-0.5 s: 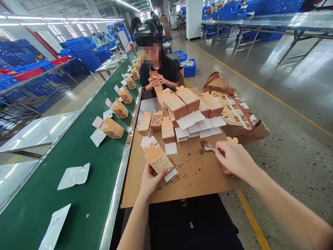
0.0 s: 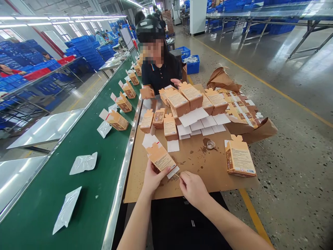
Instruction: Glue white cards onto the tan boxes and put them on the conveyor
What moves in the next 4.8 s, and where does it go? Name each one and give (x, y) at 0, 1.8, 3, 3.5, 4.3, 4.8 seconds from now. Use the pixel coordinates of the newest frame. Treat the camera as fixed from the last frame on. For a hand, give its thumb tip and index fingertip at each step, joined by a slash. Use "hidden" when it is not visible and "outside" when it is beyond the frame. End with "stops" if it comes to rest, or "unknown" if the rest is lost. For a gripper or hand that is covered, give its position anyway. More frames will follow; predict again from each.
cotton swab: (178, 176) (206, 185) (201, 179) (198, 188) (203, 183) (216, 152)
tan box with white card: (161, 158) (121, 108) stops
tan box with white card: (147, 120) hidden (171, 167) (120, 172) (114, 132) (114, 132)
tan box with white card: hidden hidden (142, 116) (142, 116) (142, 116) (127, 121)
right hand: (182, 177)/(182, 185) (211, 189)/(215, 201) (205, 182)/(207, 194) (203, 190)/(208, 203) (207, 187)/(211, 199) (222, 156)/(228, 166)

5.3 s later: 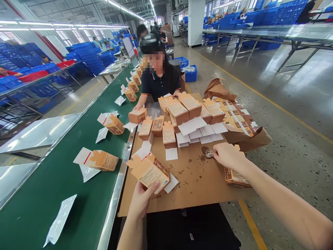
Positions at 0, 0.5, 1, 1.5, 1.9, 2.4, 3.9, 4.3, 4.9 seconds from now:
cotton swab: (211, 153) (178, 193) (200, 191) (193, 194) (195, 192) (203, 194) (196, 196) (192, 196) (203, 193)
tan box with white card: (151, 172) (161, 168) (169, 178) (88, 202) (107, 148) stops
tan box with white card: (137, 115) (137, 115) (137, 115) (137, 115) (137, 115) hidden (158, 177) (91, 190) (119, 152)
left hand: (157, 178)/(154, 173) (168, 176)/(158, 172) (173, 186)/(160, 177) (109, 196)/(80, 207) (103, 204)/(71, 215) unknown
right hand: (214, 151)/(223, 156) (183, 194)/(185, 205) (204, 194)/(207, 207) (198, 196)/(202, 209) (200, 194)/(204, 206) (208, 197)/(211, 210) (202, 199)/(204, 213) (198, 200)/(201, 212) (209, 198)/(212, 208)

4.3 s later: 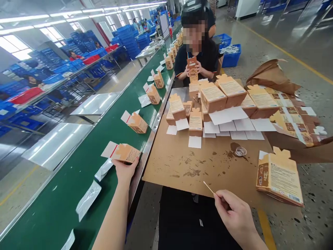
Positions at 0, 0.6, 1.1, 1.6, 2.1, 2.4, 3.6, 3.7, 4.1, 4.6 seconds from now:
cotton swab: (209, 188) (223, 189) (225, 187) (196, 184) (220, 192) (214, 193) (243, 155) (241, 153) (240, 152) (204, 182)
tan box with white card: (126, 153) (158, 102) stops
tan box with white card: (177, 106) (177, 106) (169, 113) (183, 152) (188, 168) (181, 164) (137, 134) stops
tan box with white card: hidden hidden (182, 104) (182, 104) (182, 104) (182, 104) hidden hidden (174, 112) (181, 154)
left hand: (139, 156)/(120, 157) (150, 128)/(145, 127) (173, 119)/(170, 115) (184, 159)/(176, 155) (191, 177)/(177, 165) (182, 172)/(166, 163) unknown
right hand: (215, 194)/(216, 206) (230, 196)/(230, 207) (233, 194)/(232, 206) (199, 187)/(201, 197) (225, 198)/(225, 211) (223, 200)/(222, 213) (253, 156)/(250, 164) (249, 154)/(245, 161) (243, 151)/(244, 158) (212, 186)/(211, 196)

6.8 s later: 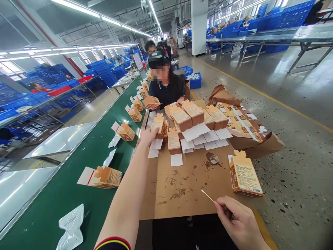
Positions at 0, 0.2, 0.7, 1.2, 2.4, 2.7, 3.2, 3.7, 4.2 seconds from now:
cotton swab: (209, 197) (210, 192) (188, 202) (210, 199) (208, 196) (212, 195) (187, 200) (200, 197) (203, 202)
tan box with white card: (158, 125) (151, 138) (167, 170) (176, 185) (114, 168) stops
tan box with white card: (151, 102) (151, 102) (151, 102) (151, 102) (151, 102) (147, 137) (167, 171) (171, 178) (142, 181)
left hand: (156, 127)/(153, 128) (154, 146)/(146, 143) (175, 178)/(165, 173) (184, 194)/(167, 188) (149, 130)/(146, 133) (150, 145)/(146, 145) (177, 182)/(167, 174) (180, 190)/(166, 180) (152, 189)/(137, 186)
right hand: (216, 201)/(217, 213) (217, 198)/(218, 211) (193, 203)/(196, 216) (216, 205)/(217, 217) (214, 200)/(216, 212) (218, 201)/(219, 214) (193, 203)/(194, 215) (205, 201)/(207, 215) (208, 206)/(211, 221)

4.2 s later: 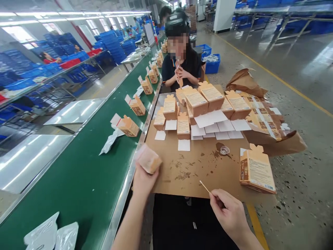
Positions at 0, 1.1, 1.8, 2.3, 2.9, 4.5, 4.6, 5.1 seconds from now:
cotton swab: (206, 187) (227, 157) (211, 165) (192, 173) (202, 185) (240, 173) (238, 162) (225, 151)
tan box with white card: (149, 160) (134, 107) stops
tan box with white card: (170, 106) (170, 104) (169, 151) (172, 156) (134, 156) (124, 134) stops
tan box with white card: hidden hidden hidden hidden hidden (156, 138) (155, 151) (159, 170)
left hand: (156, 169)/(142, 164) (170, 107)/(167, 112) (177, 161)/(169, 154) (179, 166)/(169, 157) (146, 164)/(132, 161) (154, 144)/(148, 144) (150, 158)/(145, 154) (162, 171)/(157, 164)
right hand: (211, 192)/(211, 205) (236, 162)/(239, 173) (217, 168)/(218, 177) (198, 178)/(199, 187) (208, 189)/(210, 200) (250, 180)/(246, 185) (248, 171)/(248, 180) (229, 152)/(236, 156)

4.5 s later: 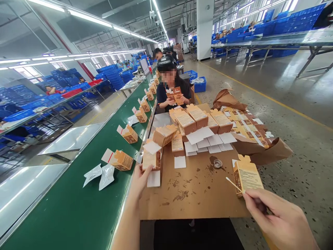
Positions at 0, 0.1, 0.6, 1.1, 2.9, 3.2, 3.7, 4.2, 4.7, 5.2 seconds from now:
cotton swab: (235, 185) (231, 174) (219, 164) (179, 208) (215, 197) (224, 180) (219, 163) (208, 180) (193, 197) (204, 204)
tan box with white card: (150, 160) (150, 171) (153, 186) (153, 186) (118, 170) stops
tan box with white card: hidden hidden (162, 160) (162, 160) (161, 161) (153, 191) (149, 199) (163, 182) (170, 181) (153, 181)
left hand: (151, 164)/(145, 164) (148, 179)/(143, 175) (160, 193)/(155, 185) (163, 195)/(153, 187) (163, 163)/(160, 167) (149, 198)/(146, 188) (134, 203)/(144, 183) (161, 182)/(160, 175) (176, 187)/(162, 181) (160, 186)/(143, 184)
right hand: (244, 191)/(242, 197) (241, 182)/(243, 192) (224, 164)/(229, 168) (186, 208)/(190, 221) (220, 202)/(222, 213) (229, 184)/(234, 196) (224, 166)/(227, 171) (214, 186)/(216, 196) (199, 201)/(201, 215) (211, 209)/(214, 224)

